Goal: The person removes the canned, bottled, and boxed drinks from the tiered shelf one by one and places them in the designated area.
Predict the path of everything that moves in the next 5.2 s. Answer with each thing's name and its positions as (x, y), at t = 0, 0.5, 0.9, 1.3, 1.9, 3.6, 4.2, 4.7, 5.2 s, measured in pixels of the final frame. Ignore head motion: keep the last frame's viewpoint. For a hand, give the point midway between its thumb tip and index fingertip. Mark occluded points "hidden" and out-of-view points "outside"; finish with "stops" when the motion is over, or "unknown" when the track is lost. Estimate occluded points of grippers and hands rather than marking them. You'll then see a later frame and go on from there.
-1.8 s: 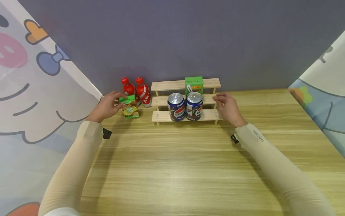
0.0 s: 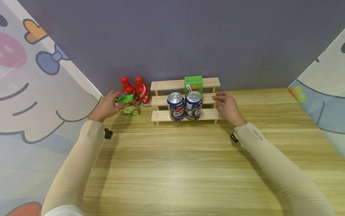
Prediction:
left hand: (120, 101) (120, 97) (125, 94) (133, 90) (140, 88) (158, 85) (163, 84) (169, 83) (176, 81)

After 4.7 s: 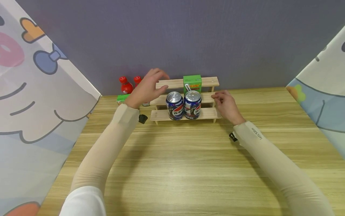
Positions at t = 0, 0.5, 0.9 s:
left hand: (167, 82) (174, 80) (181, 80)

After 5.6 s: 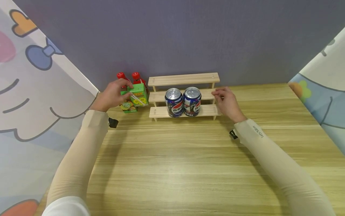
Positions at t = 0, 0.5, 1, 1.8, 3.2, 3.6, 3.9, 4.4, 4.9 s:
left hand: (129, 91) (131, 93) (130, 96) (130, 96) (164, 97) (171, 98) (174, 98) stops

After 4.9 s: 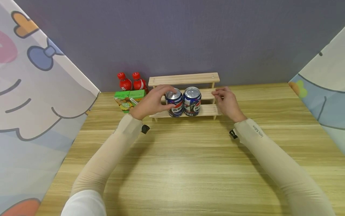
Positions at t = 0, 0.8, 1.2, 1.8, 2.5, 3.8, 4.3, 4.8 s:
blue Pepsi can: (174, 103) (170, 103) (162, 103) (151, 107) (136, 113) (124, 112) stops
left hand: (175, 99) (168, 99) (160, 100) (147, 103) (130, 110) (118, 108) stops

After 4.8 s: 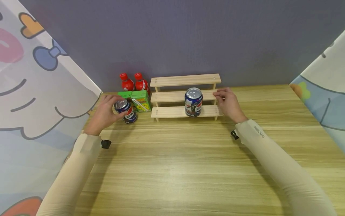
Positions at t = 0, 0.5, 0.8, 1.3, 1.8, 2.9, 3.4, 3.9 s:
left hand: (122, 107) (125, 106) (129, 105) (140, 103) (152, 103) (178, 99) (185, 98) (192, 97)

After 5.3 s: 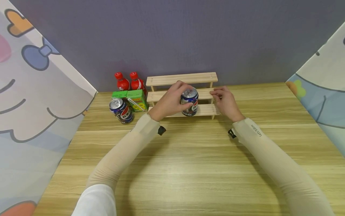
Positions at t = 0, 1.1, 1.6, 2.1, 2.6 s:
blue Pepsi can: (189, 102) (178, 103) (165, 103) (147, 104) (136, 108)
left hand: (193, 96) (180, 99) (165, 100) (146, 100) (135, 104)

